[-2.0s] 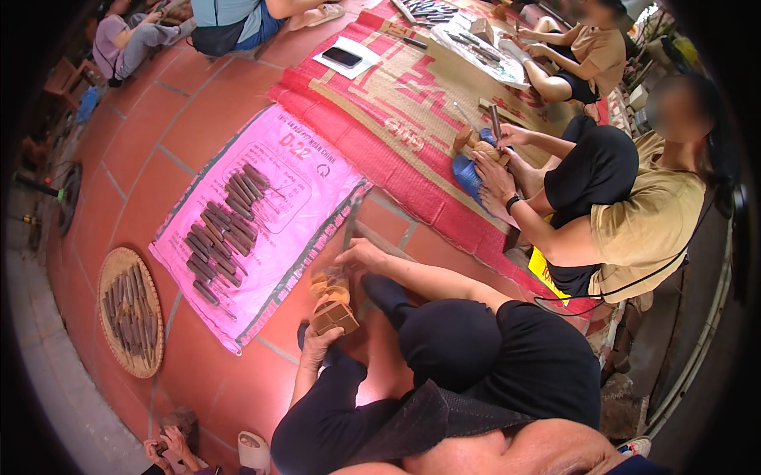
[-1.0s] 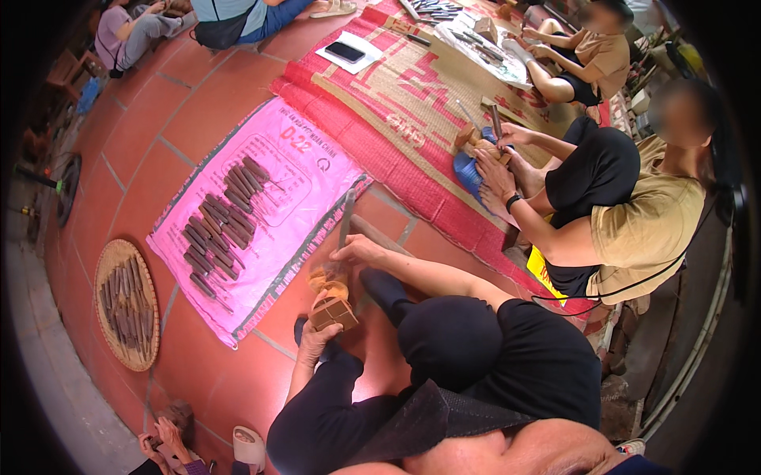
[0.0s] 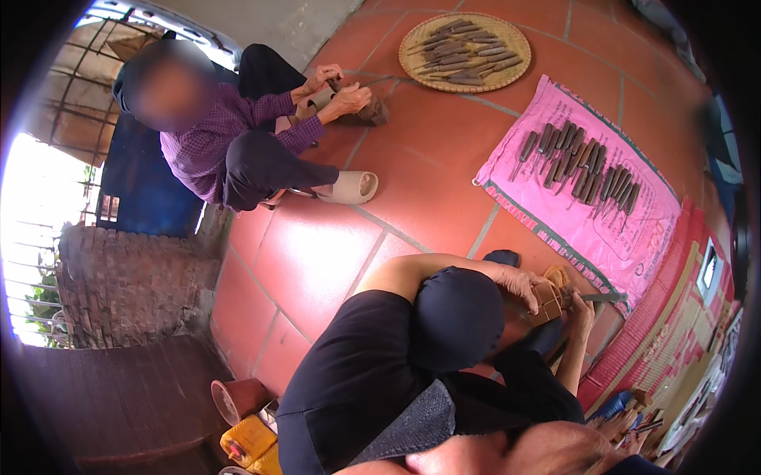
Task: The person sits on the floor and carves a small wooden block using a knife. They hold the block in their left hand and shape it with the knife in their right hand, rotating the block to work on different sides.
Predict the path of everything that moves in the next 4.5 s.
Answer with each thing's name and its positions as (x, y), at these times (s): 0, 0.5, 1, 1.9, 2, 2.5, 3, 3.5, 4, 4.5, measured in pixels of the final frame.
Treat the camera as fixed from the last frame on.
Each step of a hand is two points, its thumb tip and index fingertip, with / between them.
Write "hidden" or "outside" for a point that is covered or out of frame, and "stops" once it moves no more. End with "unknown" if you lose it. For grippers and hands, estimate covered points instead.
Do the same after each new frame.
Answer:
long dark carving knife: (597, 298) (592, 297) (597, 300) (585, 285) (596, 293) (593, 288) (595, 293) (593, 296) (595, 294) (594, 289)
left hand: (533, 316)/(557, 296) (532, 313)/(557, 294) (532, 314)/(556, 294) (523, 311)/(550, 289) (523, 313)/(551, 290) (516, 319)/(548, 297) stops
right hand: (577, 294)/(580, 292) (581, 291)/(580, 287) (586, 290)/(585, 286) (568, 283)/(569, 279) (578, 284)/(578, 283) (568, 286)/(568, 282) (571, 287)/(571, 286) (572, 287)/(572, 283) stops

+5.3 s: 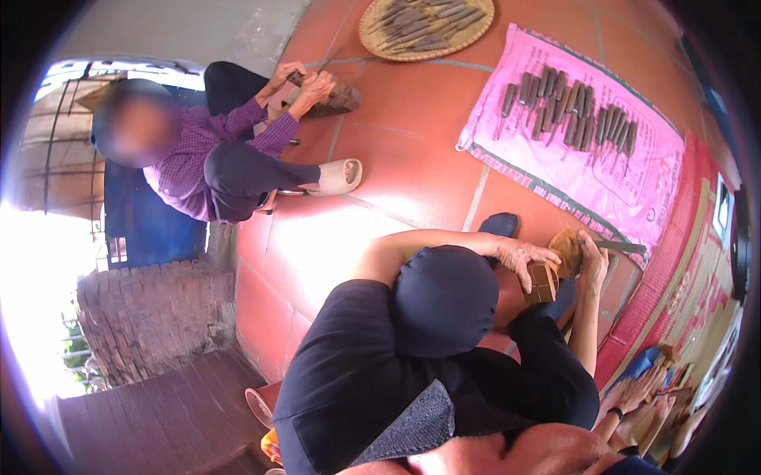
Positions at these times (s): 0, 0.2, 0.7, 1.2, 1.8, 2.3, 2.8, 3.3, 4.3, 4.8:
long dark carving knife: (614, 246) (609, 233) (614, 238) (608, 232) (609, 230) (611, 235) (604, 225) (603, 225) (614, 239) (611, 239)

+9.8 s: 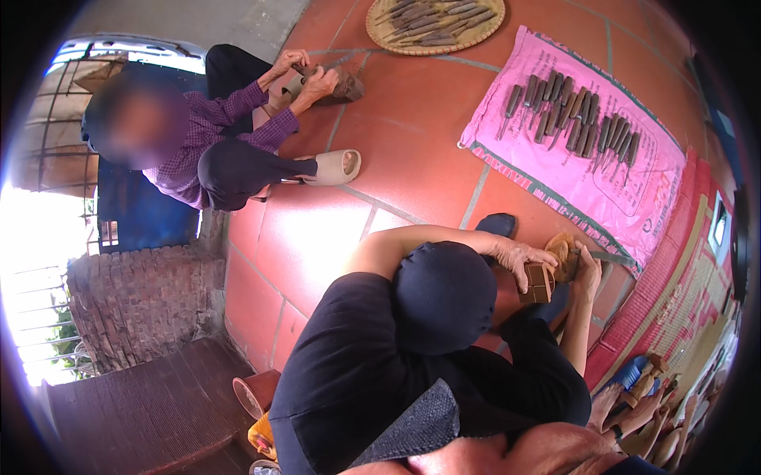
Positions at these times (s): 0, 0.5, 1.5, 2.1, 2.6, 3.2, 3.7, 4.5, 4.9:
long dark carving knife: (604, 256) (603, 254) (604, 254) (601, 236) (601, 236) (602, 229) (597, 227) (593, 229) (596, 240)
right hand: (583, 247)/(582, 239) (582, 246)/(581, 239) (582, 245)/(583, 237) (577, 238)/(576, 236) (576, 235)/(575, 234) (576, 231)/(575, 229) (568, 233)/(568, 229) (563, 232)/(564, 229) (566, 238)/(568, 233)

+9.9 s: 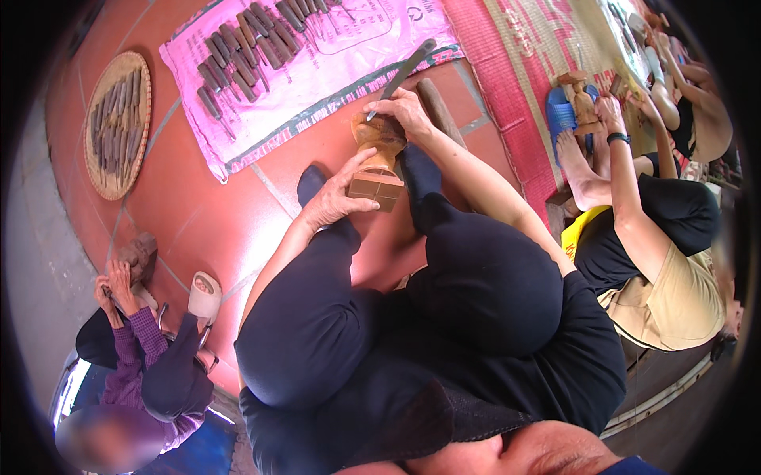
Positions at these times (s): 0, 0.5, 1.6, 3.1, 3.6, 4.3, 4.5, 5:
long dark carving knife: (398, 78) (391, 83) (408, 86) (418, 97) (392, 98) (406, 92) (402, 93) (413, 93)
left hand: (376, 208)/(376, 150) (377, 209)/(376, 151) (366, 202)/(360, 152) (360, 196)/(353, 157) (365, 192)/(357, 154) (364, 192)/(357, 154) (362, 186)/(355, 152) (359, 183)/(353, 152)
right hand: (369, 108)/(369, 105) (365, 112)/(365, 108) (384, 108)/(381, 104) (383, 123)/(379, 115) (368, 128)/(366, 116) (378, 124)/(374, 114) (377, 127)/(373, 113) (384, 123)/(379, 111)

